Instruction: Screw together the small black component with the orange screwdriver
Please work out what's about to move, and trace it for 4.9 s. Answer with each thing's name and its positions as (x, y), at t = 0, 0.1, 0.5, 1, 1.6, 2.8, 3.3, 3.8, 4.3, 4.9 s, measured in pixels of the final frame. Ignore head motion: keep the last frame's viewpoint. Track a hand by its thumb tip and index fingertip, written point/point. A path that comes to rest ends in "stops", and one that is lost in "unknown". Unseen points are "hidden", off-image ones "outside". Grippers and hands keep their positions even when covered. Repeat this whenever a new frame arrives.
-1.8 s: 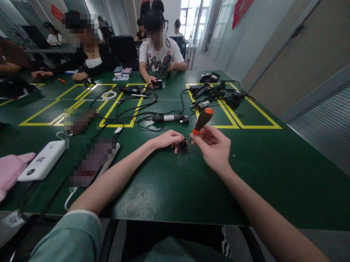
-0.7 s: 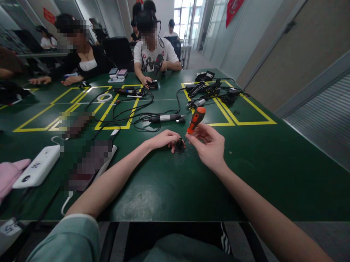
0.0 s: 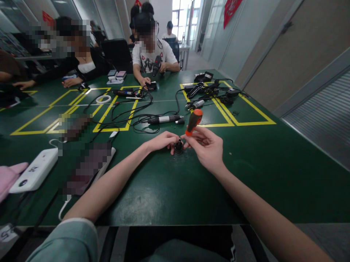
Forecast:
orange and black screwdriver: (191, 126) (192, 124) (195, 125) (189, 127) (194, 124) (187, 123) (187, 124) (188, 121) (188, 120) (190, 117)
left hand: (177, 143)/(181, 148) (178, 143)/(179, 148) (176, 143)/(181, 148) (177, 144)/(177, 150) (177, 143)/(178, 149) (176, 144)/(182, 149) (175, 145)/(177, 149) (177, 144)/(180, 147) (177, 142)/(176, 146) (174, 139)/(173, 144)
right hand: (183, 138)/(186, 129) (184, 136)/(185, 129) (183, 137)/(186, 130) (183, 138)/(181, 130) (183, 135)/(190, 132) (180, 137)/(185, 138) (183, 139)/(182, 128) (180, 135)/(183, 129) (181, 132)/(185, 127) (186, 126)/(185, 119)

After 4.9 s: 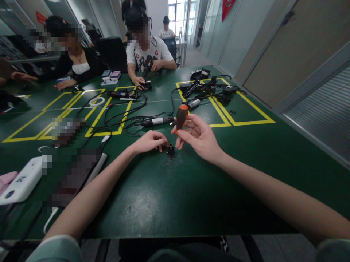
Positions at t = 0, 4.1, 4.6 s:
right hand: (175, 131)/(176, 123) (175, 132)/(176, 119) (175, 134)/(178, 102)

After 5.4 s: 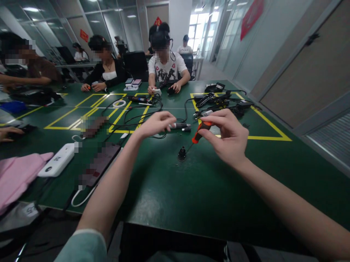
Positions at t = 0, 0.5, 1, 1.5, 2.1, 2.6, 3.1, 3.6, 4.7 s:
left hand: (174, 118)/(173, 121) (190, 146)/(188, 154) (190, 149)/(188, 160) (192, 148)/(187, 160) (191, 144)/(186, 161) (191, 140)/(187, 160) (191, 145)/(187, 160) (191, 147)/(186, 160) (191, 149)/(187, 160)
right hand: (198, 129)/(198, 120) (197, 129)/(192, 121) (200, 125)/(194, 121) (202, 123)/(192, 117) (206, 121)/(195, 122) (208, 121)/(198, 126) (206, 121)/(194, 123) (201, 123)/(193, 121) (202, 129)/(188, 122)

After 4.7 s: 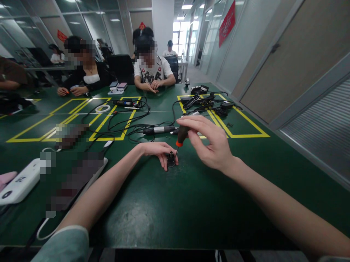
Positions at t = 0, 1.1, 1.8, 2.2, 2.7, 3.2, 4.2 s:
orange and black screwdriver: (181, 138) (184, 135) (185, 139) (187, 139) (188, 141) (187, 142) (184, 141)
right hand: (188, 134)/(173, 127) (180, 136)/(176, 123) (179, 143)/(174, 126) (181, 143)/(175, 123) (180, 144)/(179, 133) (175, 149)/(176, 149) (171, 150)/(172, 146)

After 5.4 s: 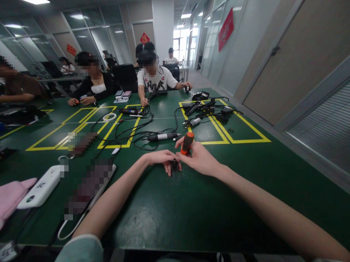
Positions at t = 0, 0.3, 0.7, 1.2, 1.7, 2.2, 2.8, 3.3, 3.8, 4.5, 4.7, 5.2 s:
left hand: (181, 162)/(180, 170) (181, 162)/(180, 170) (181, 162)/(180, 170) (180, 163)/(179, 169) (180, 162)/(180, 169) (181, 161)/(179, 169) (183, 156)/(179, 165) stops

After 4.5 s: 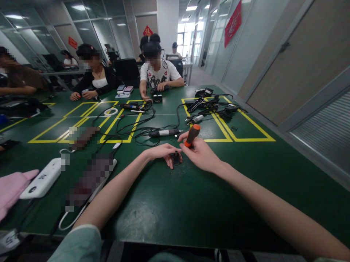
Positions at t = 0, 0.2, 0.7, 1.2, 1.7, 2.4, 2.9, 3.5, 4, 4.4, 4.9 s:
orange and black screwdriver: (190, 138) (190, 138) (185, 140) (182, 137) (183, 136) (183, 134) (185, 137) (188, 137) (188, 140) (189, 139) (188, 142)
right hand: (180, 146)/(178, 143) (179, 147)/(177, 143) (176, 150)/(181, 148) (177, 148)/(176, 132) (176, 144)/(180, 140) (178, 141)/(178, 137) (183, 143)/(179, 126) (186, 138)/(193, 134) (186, 137)/(182, 131) (190, 136)/(185, 131) (186, 141)/(183, 136)

